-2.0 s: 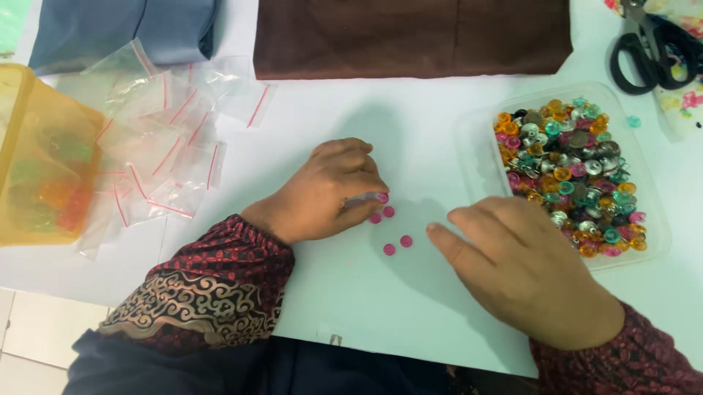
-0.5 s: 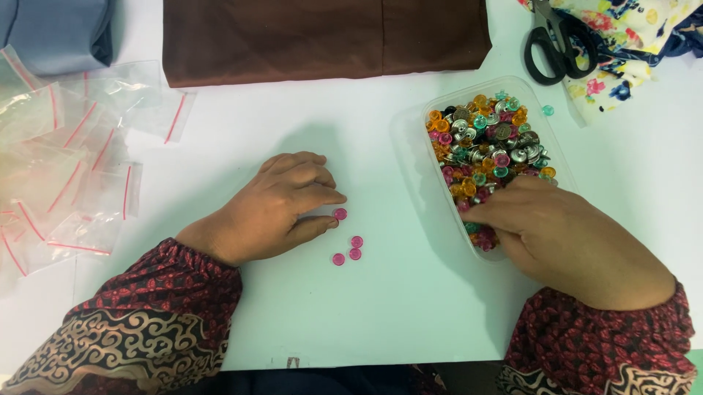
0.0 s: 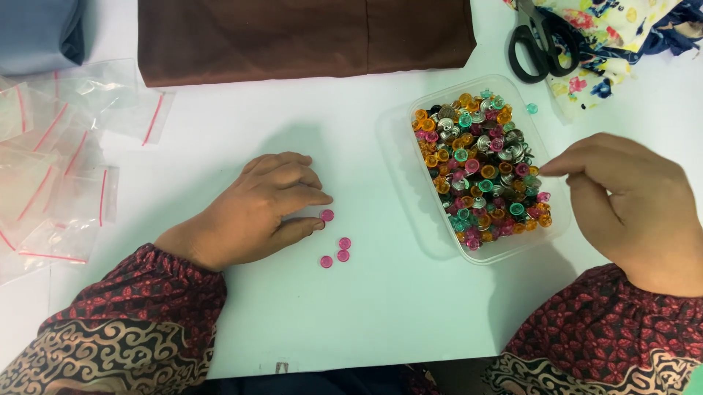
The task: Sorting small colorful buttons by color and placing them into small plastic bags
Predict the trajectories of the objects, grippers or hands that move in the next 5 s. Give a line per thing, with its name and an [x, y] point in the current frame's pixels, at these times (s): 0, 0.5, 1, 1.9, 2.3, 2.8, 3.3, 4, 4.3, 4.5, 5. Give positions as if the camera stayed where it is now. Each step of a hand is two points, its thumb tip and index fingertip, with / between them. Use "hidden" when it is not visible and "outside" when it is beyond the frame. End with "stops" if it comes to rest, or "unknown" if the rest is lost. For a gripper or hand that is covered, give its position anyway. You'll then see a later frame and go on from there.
pink button: hidden hidden hidden hidden [346, 196] [294, 209] [298, 215] [293, 215] stops
pink button: hidden hidden hidden [505, 150] [494, 162] [303, 200] [311, 213] stops
left hand: [318, 227]/[327, 203] [318, 225]/[327, 202] [320, 219]/[325, 200] [476, 166]/[480, 168] [349, 196]/[351, 195] [300, 216]/[300, 207] [301, 221]/[304, 209] [279, 209]/[293, 208] [281, 211]/[291, 213] stops
right hand: [583, 175]/[541, 174] [507, 206]/[490, 203] [486, 212]/[487, 219] [524, 164]/[522, 155] [498, 167]/[504, 160] [297, 209]/[294, 198] [303, 212]/[297, 203] unknown

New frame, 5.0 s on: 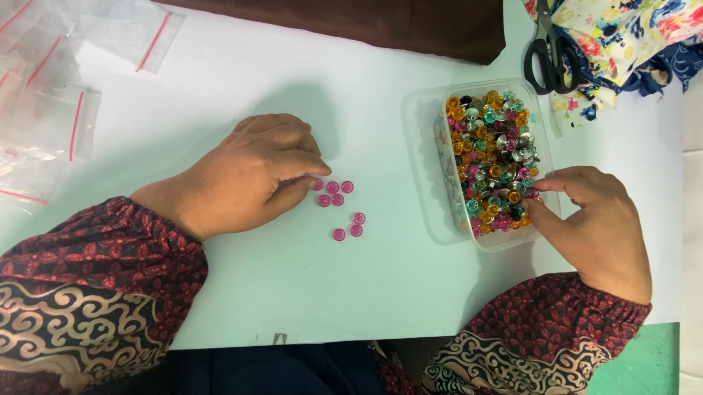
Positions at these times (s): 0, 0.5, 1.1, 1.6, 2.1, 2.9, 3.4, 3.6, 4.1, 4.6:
pink button: hidden hidden hidden [447, 212] [243, 276] [238, 292] [239, 294] [239, 302] [304, 180] hidden
pink button: hidden hidden hidden hidden hidden hidden hidden hidden [367, 139] [348, 226]
left hand: [310, 178]/[322, 177] [457, 200]/[466, 201] [519, 198]/[519, 190] [447, 218]/[449, 213] [239, 279]/[240, 281] [224, 291]/[220, 296] [223, 292]/[218, 301] [228, 304]/[223, 309] [296, 189]/[301, 189] [310, 199]/[306, 208]
right hand: [532, 201]/[534, 188] [568, 174]/[552, 161] [589, 164]/[582, 159] [539, 207]/[535, 198] [532, 196]/[527, 192] [526, 205]/[524, 193] [534, 192]/[536, 188] [539, 190]/[541, 184] [364, 148]/[352, 142] [339, 222]/[335, 212]

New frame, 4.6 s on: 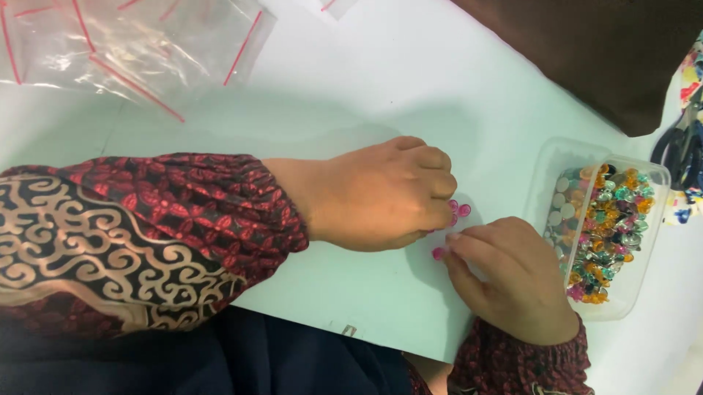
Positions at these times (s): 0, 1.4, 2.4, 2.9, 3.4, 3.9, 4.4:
small clear zip bag: [332, 5] [332, 5] [332, 5] outside [516, 121] [506, 114] [511, 132]
pink button: [443, 251] [418, 238] stops
left hand: [432, 218]/[423, 225] [410, 222]/[435, 181] [381, 93]/[413, 75] [314, 14]/[331, 18] [505, 127]/[488, 126] [489, 137]/[500, 122] [481, 133]/[472, 133]
right hand: [447, 250]/[454, 242] [558, 152]/[604, 120] [501, 167]/[555, 126] [497, 128]/[518, 97] [500, 140]/[507, 125] [500, 147]/[501, 143] [520, 150]/[537, 138]

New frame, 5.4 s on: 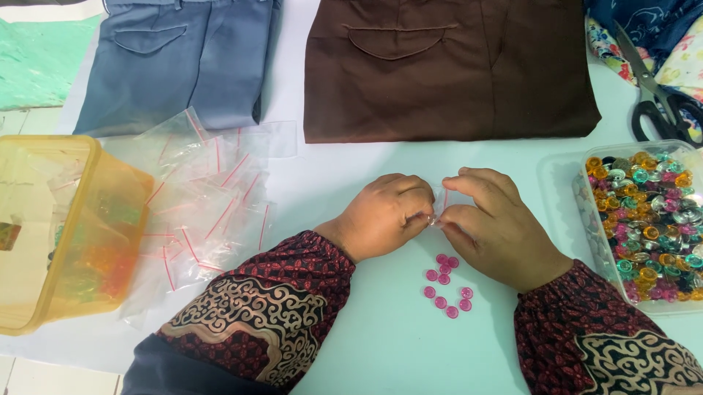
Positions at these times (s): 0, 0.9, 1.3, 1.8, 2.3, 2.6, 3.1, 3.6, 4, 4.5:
left hand: [428, 210]/[424, 214] [432, 202]/[432, 211] [427, 200]/[419, 216] [432, 204]/[428, 214] [436, 206]/[430, 214] [437, 207]/[430, 214] [440, 209]/[432, 215] [442, 210]/[434, 216] [445, 225]/[437, 213] [444, 227]/[439, 213]

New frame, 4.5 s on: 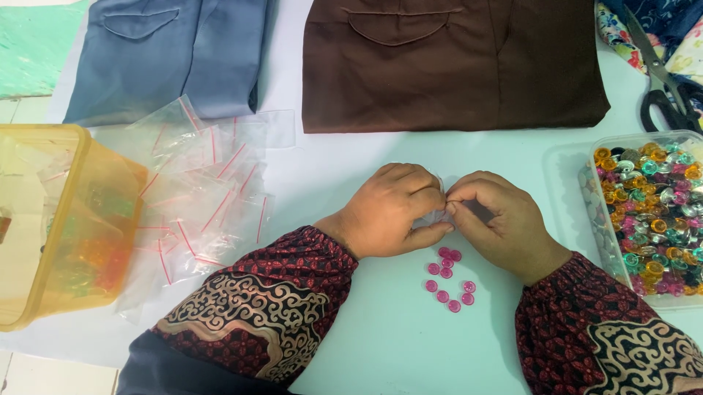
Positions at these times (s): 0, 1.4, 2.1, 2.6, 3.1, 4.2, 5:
left hand: [448, 220]/[442, 206] [443, 209]/[432, 208] [434, 210]/[432, 212] stops
right hand: [453, 203]/[452, 210] [452, 204]/[442, 206] [450, 204]/[440, 188] [452, 202]/[442, 196] [456, 201]/[451, 205] [452, 203]/[446, 203] [447, 207]/[443, 202]

